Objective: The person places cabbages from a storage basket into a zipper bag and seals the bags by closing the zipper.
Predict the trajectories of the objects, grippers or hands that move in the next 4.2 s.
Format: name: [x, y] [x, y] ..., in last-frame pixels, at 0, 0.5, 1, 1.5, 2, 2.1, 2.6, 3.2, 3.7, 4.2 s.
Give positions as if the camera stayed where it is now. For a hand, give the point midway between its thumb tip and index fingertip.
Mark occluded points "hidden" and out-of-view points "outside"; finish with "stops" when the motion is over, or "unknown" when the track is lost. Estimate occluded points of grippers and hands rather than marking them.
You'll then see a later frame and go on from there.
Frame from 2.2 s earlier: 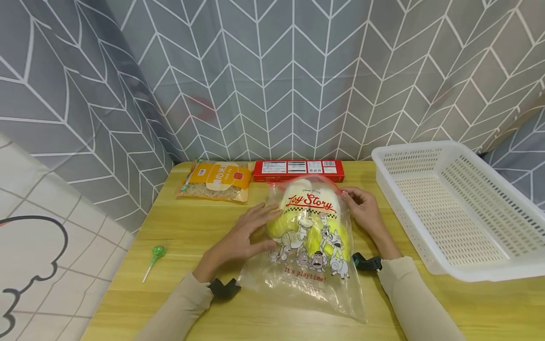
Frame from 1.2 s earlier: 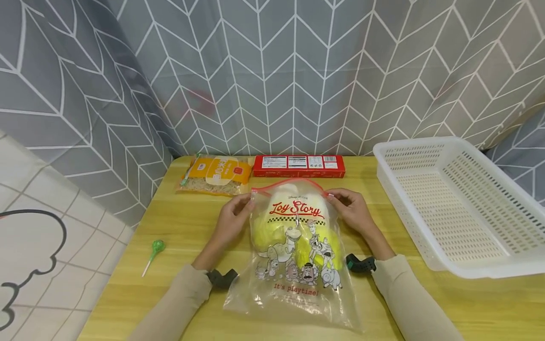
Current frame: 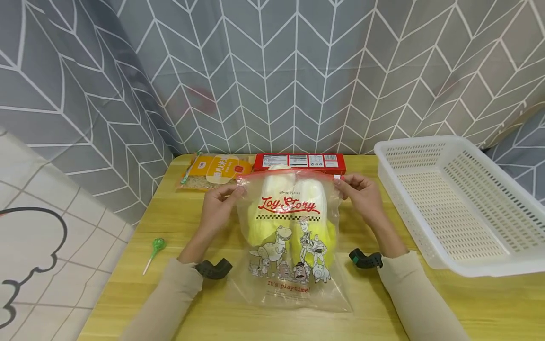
Toy Story zipper bag with cabbages: [290, 235] [287, 199] [282, 189] [278, 199] [277, 200] [276, 199] [277, 201] [284, 202] [291, 207] [294, 208]
left hand: [241, 189] [226, 162] [219, 156] [217, 158] [217, 158] [217, 158] [217, 159] [244, 151] [314, 156] [330, 159]
right hand: [334, 183] [345, 152] [348, 148] [346, 151] [345, 152] [344, 153] [345, 154] [343, 155] [338, 157] [334, 160]

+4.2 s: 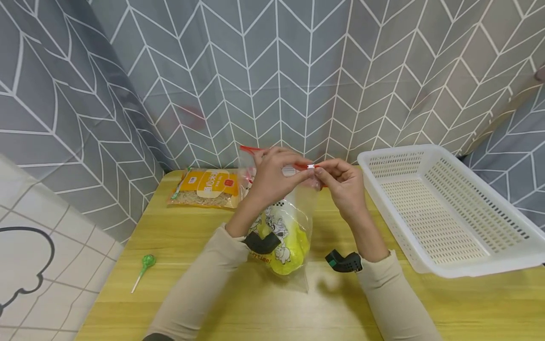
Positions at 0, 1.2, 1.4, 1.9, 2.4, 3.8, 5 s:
left hand: [311, 168] [303, 169] [300, 168] [288, 169] [277, 168] [265, 179] [240, 176]
right hand: [315, 169] [321, 165] [323, 164] [326, 162] [329, 161] [324, 164] [332, 163]

